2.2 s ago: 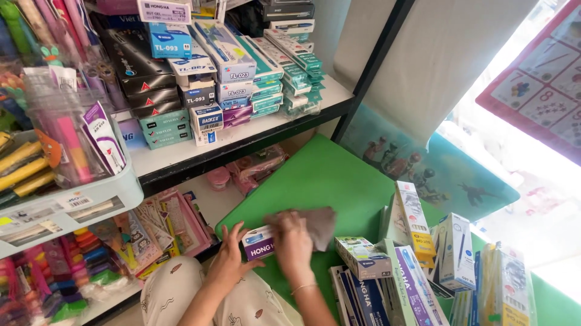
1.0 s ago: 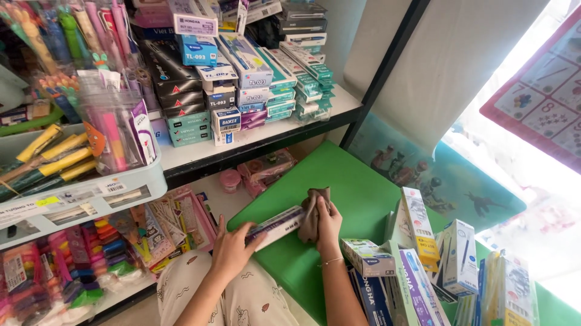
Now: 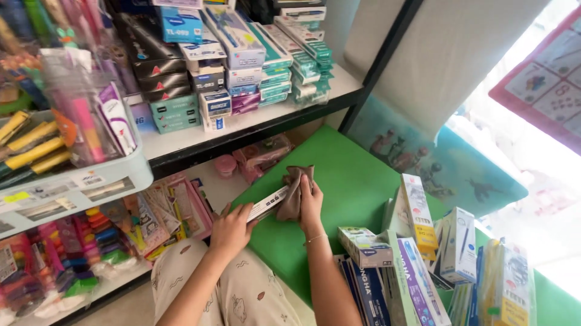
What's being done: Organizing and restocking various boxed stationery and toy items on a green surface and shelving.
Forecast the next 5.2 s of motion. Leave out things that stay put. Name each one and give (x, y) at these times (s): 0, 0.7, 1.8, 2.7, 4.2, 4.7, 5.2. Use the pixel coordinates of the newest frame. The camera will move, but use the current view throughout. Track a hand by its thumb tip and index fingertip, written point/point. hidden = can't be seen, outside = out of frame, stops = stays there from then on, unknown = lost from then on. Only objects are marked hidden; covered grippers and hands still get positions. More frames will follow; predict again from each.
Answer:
purple and white Hong Ha pen box: (269, 204) (261, 206) (272, 211) (287, 38) (258, 31) stops
brown cleaning cloth: (294, 192) (298, 197) (295, 200) (302, 206) stops
green and white cartoon-printed box: (365, 246) (365, 246) (365, 246) (365, 246) (365, 246) (375, 257) (327, 225)
left hand: (254, 224)/(250, 209) (255, 211)/(244, 206) (265, 220)/(265, 220) (293, 83)/(283, 54) (355, 157)/(337, 124) (371, 271)/(372, 235) (322, 272)/(333, 256)
right hand: (305, 177)/(297, 178) (314, 190)/(312, 185) (289, 192)/(293, 186) (316, 57)/(307, 53) (400, 141)/(390, 130) (405, 243)/(404, 230) (333, 222)/(330, 205)

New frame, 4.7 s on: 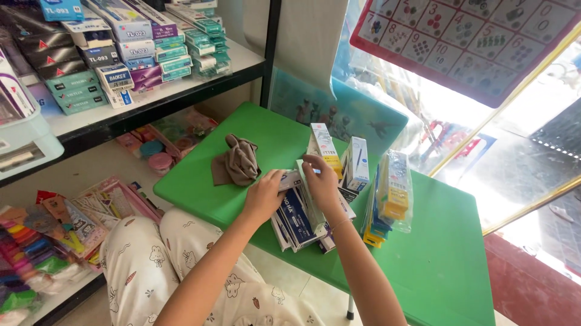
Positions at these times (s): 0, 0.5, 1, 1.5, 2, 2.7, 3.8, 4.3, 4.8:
brown cleaning cloth: (237, 161) (237, 161) (227, 152) (218, 144) (189, 174) (197, 162) (190, 174) (219, 164) (195, 172)
green and white cartoon-printed box: (288, 180) (239, 160) (186, 175) (191, 175) (197, 169) (191, 179) (202, 176) (196, 185) (213, 175)
left hand: (288, 194)/(283, 165) (242, 197)/(243, 176) (184, 194)/(177, 177) (189, 185)/(180, 169) (197, 200)/(176, 175) (195, 200)/(177, 178) (196, 207)/(174, 181) (200, 203)/(179, 184) (203, 209)/(192, 188)
right hand: (305, 162)/(306, 155) (247, 159)/(247, 151) (219, 157)/(223, 146) (216, 151)/(221, 136) (184, 176)/(189, 169) (185, 166)/(191, 163) (182, 182)/(188, 177) (214, 162)/(220, 159) (187, 170)/(191, 167)

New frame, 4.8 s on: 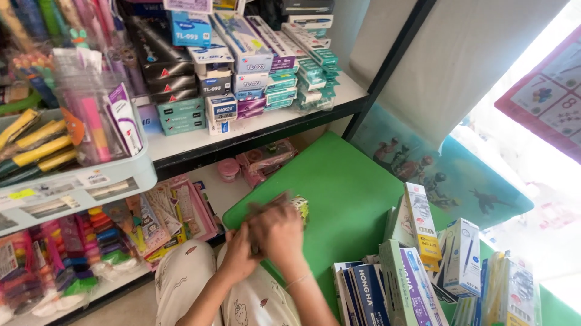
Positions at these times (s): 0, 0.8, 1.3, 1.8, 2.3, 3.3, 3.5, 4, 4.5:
brown cleaning cloth: (269, 217) (289, 204) (289, 207) (280, 221) (306, 218) (311, 216) (283, 226) (314, 222) (320, 231)
green and white cartoon-printed box: (283, 220) (272, 230) (272, 231) (289, 226) (285, 242) (280, 239) (291, 229) (284, 238) (287, 235)
left hand: (264, 254)/(258, 227) (271, 251)/(257, 228) (270, 251)/(259, 228) (267, 253)/(262, 233) (268, 259)/(274, 248) (264, 256)/(265, 241) (264, 256)/(262, 234) (260, 254)/(266, 239) (260, 256)/(272, 249)
right hand: (263, 217)/(268, 214) (282, 199)/(288, 199) (280, 210)/(286, 211) (276, 220)/(283, 219) (299, 214)/(307, 216) (309, 216)/(312, 215) (276, 233)/(279, 230) (321, 217)/(318, 217) (313, 230)/(329, 223)

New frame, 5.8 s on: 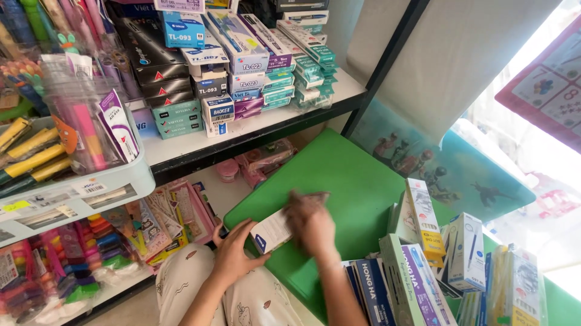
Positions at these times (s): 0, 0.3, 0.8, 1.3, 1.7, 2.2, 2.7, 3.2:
brown cleaning cloth: (303, 212) (273, 228) (277, 221) (290, 236) (315, 221) (324, 220) (308, 226) (310, 216)
green and white cartoon-printed box: (274, 231) (289, 224) (288, 222) (274, 235) (281, 238) (278, 235) (273, 235) (264, 218)
left hand: (268, 257)/(255, 219) (267, 260)/(254, 218) (266, 257)/(252, 220) (261, 251)/(265, 219) (277, 255)/(266, 222) (269, 249)/(260, 222) (262, 246)/(255, 227) (250, 234)/(241, 222)
right hand: (294, 215)/(293, 206) (261, 231)/(262, 215) (268, 232)/(263, 216) (293, 225)/(307, 210) (293, 214)/(299, 211) (293, 205)/(296, 208) (333, 212)/(323, 211) (330, 195)/(325, 196)

